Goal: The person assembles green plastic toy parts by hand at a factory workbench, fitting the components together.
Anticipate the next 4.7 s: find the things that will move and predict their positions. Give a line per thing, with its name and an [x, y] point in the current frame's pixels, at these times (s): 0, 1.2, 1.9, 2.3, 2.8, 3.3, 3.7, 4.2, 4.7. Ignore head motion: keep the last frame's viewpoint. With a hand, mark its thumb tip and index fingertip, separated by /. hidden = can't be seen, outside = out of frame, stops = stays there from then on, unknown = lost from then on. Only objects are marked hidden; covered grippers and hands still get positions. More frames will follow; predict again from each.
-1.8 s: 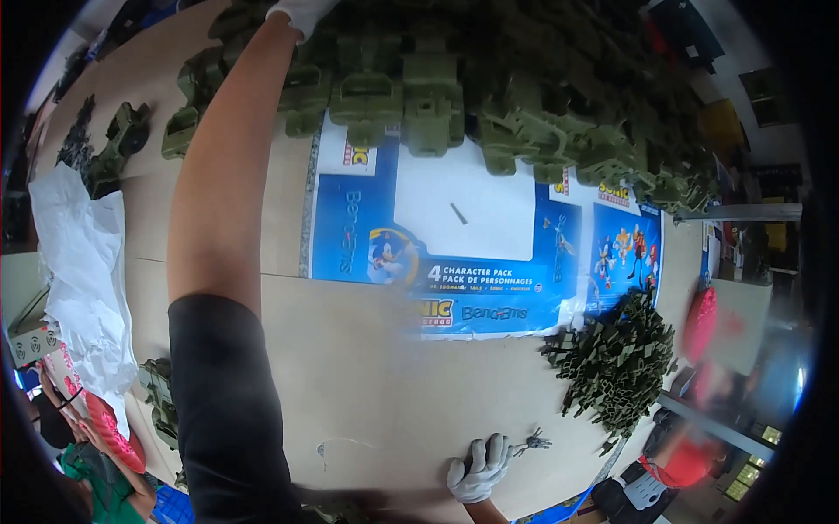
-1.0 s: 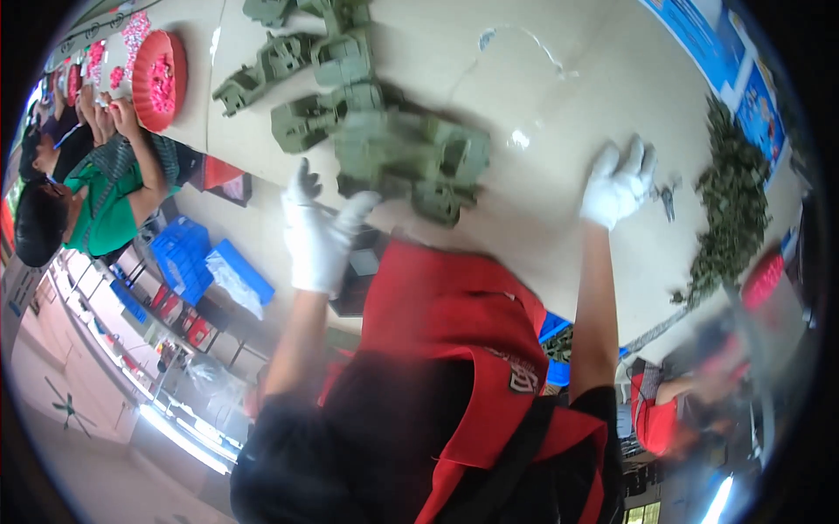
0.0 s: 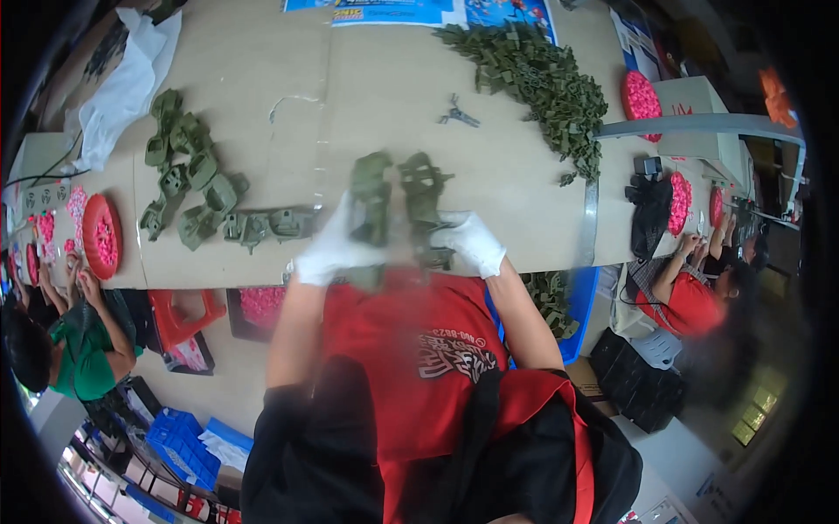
green plastic toy body half with pegs: [370, 216] [316, 240] [380, 229] [396, 215] [424, 230] [420, 230] [422, 212] [387, 207] [385, 207]
green plastic toy cover half: [423, 207] [413, 163] stops
bunch of keys: [458, 114] [225, 35] [210, 36] stops
small green plastic part: hidden hidden [495, 120] [474, 155] [449, 199] [433, 190] [435, 182] hidden hidden
small green plastic part: hidden hidden [487, 85] [487, 85] [487, 85] [487, 85] [487, 85] [478, 90] [442, 239]
left hand: [390, 256]/[374, 180] [292, 228]/[319, 213] [364, 217]/[372, 191] [386, 206]/[379, 169] [427, 219]/[418, 182] [429, 221]/[416, 196] [432, 213]/[419, 182] [393, 222]/[390, 202] [403, 228]/[397, 196]
right hand: [431, 237]/[422, 222] [341, 44]/[358, 37] [495, 126]/[499, 124] [489, 171]/[487, 154] [465, 206]/[474, 196] [444, 198]/[452, 199] [445, 186]/[455, 188] [471, 98]/[477, 91] [445, 243]/[453, 238]

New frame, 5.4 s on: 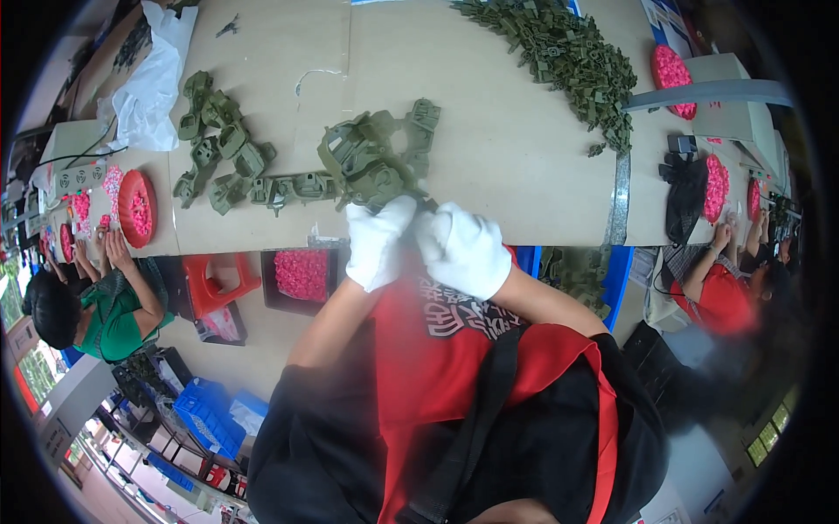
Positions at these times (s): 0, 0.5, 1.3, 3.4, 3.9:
green plastic toy body half with pegs: [372, 173] [351, 187] [383, 186] [443, 218] [454, 236]
green plastic toy cover half: [419, 134] [413, 146] [397, 172] [452, 199] [454, 215]
left hand: [407, 199]/[396, 168] [357, 190]/[353, 163] [346, 198]/[391, 128] [428, 251]/[420, 187] [460, 265]/[442, 214]
right hand: [429, 219]/[431, 215] [417, 147]/[427, 132] [408, 166]/[400, 143] [467, 235]/[459, 167] [468, 247]/[459, 194]

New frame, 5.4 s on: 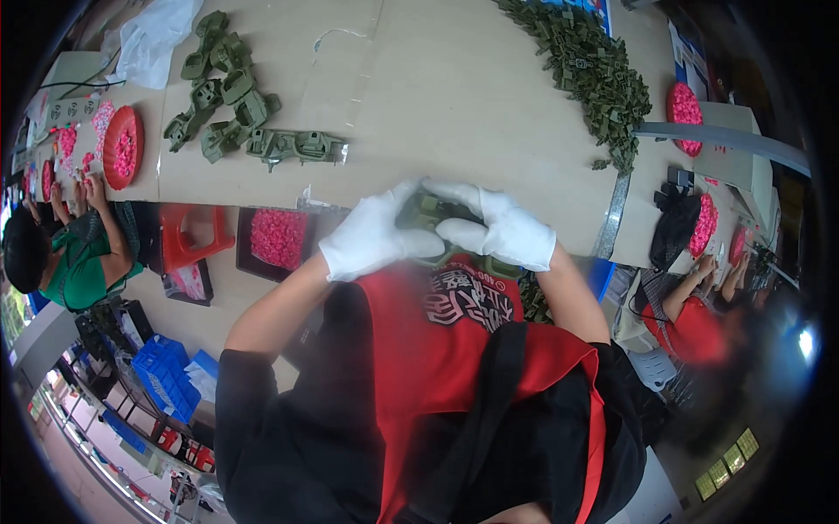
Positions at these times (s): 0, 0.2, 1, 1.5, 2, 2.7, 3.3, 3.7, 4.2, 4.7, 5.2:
green plastic toy body half with pegs: [439, 233] [442, 236] [441, 180] [442, 87] outside outside hidden hidden hidden hidden hidden
green plastic toy cover half: [443, 215] [446, 218] [445, 167] [446, 75] outside outside hidden hidden hidden hidden hidden
left hand: [440, 242]/[429, 187] [437, 240]/[422, 180] [437, 171]/[440, 122] [422, 160]/[406, 94] outside outside outside outside outside outside outside
right hand: [445, 232]/[431, 189] [442, 231]/[425, 191] [415, 196]/[425, 162] [459, 87]/[458, 31] [439, 73]/[469, 47] [436, 94]/[457, 75] [438, 94]/[454, 67] [437, 94]/[454, 67] [439, 93]/[453, 67] [433, 90]/[452, 71] [437, 83]/[451, 64]

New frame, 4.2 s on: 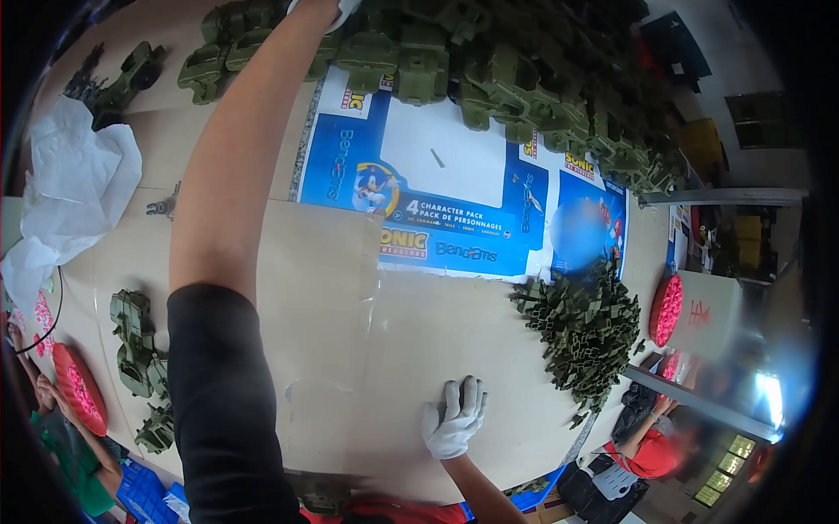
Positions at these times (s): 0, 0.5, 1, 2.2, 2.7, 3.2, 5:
green plastic toy body half with pegs: [325, 494] [325, 494] [325, 494] [325, 494] [325, 494] [325, 494] [423, 510]
left hand: outside [382, 22]/outside outside outside outside unknown
right hand: [432, 407]/[450, 382] [427, 407]/[449, 385] [433, 406]/[450, 388] [431, 405]/[451, 381] [428, 412]/[450, 389] [436, 386]/[454, 369] [539, 357]/[556, 342]

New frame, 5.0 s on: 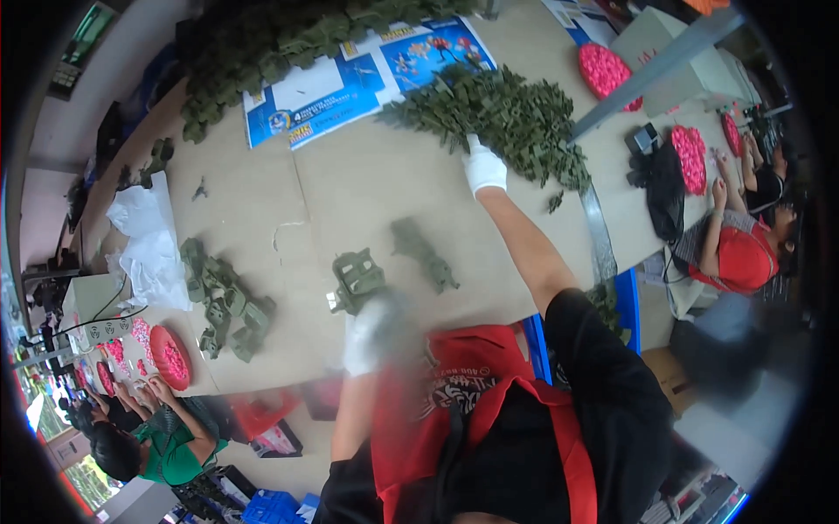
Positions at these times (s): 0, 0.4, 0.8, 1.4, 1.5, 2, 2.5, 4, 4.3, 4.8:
green plastic toy body half with pegs: [371, 301] [390, 297] [409, 297] [412, 307] [411, 306] [407, 303] [384, 310] [368, 315] [376, 327] [343, 315]
green plastic toy cover half: [423, 254] [423, 254] [423, 254] [423, 254] [423, 254] [423, 254] [423, 254] [413, 267] [375, 325] [343, 311]
small green plastic part: hidden [492, 176] [421, 259] [410, 271] [410, 270] hidden hidden hidden hidden hidden
small green plastic part: hidden hidden [494, 215] [494, 215] [494, 215] [494, 215] [452, 289] hidden hidden hidden
left hand: [373, 307]/[376, 285] [403, 294]/[389, 262] [427, 302]/[393, 268] [433, 302]/[393, 276] [435, 304]/[395, 277] [423, 304]/[407, 273] [389, 310]/[383, 284] [347, 326]/[357, 293] [339, 351]/[371, 295] [341, 315]/[352, 283]
right hand: [460, 158]/[473, 142] [485, 186]/[490, 175] [431, 266]/[433, 253] [418, 271]/[424, 263] [420, 268]/[425, 262] [438, 261]/[433, 245] [470, 288]/[462, 269] [413, 255]/[409, 239] [391, 310]/[381, 294] [400, 323]/[387, 281]

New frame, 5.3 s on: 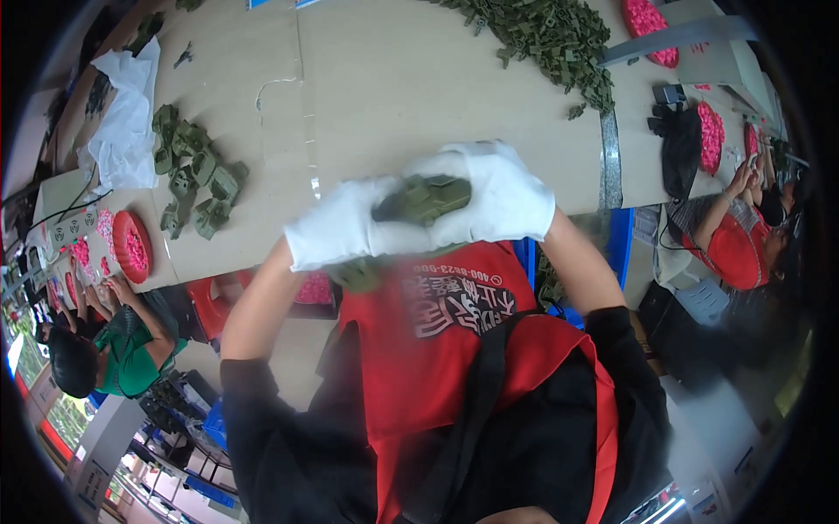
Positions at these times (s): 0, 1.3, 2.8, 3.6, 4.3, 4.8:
green plastic toy body half with pegs: [404, 225] [442, 215] [410, 141] [389, 160] outside outside
green plastic toy cover half: [413, 206] [421, 205] [461, 124] [365, 136] outside outside
left hand: [420, 230]/[416, 178] [414, 257]/[384, 192] [424, 212]/[408, 158] [369, 203]/[356, 159] outside outside
right hand: [433, 236]/[424, 176] [517, 174]/[504, 151] [393, 146]/[425, 89] [413, 141]/[406, 110] [416, 101]/[425, 74] [418, 106]/[421, 72]

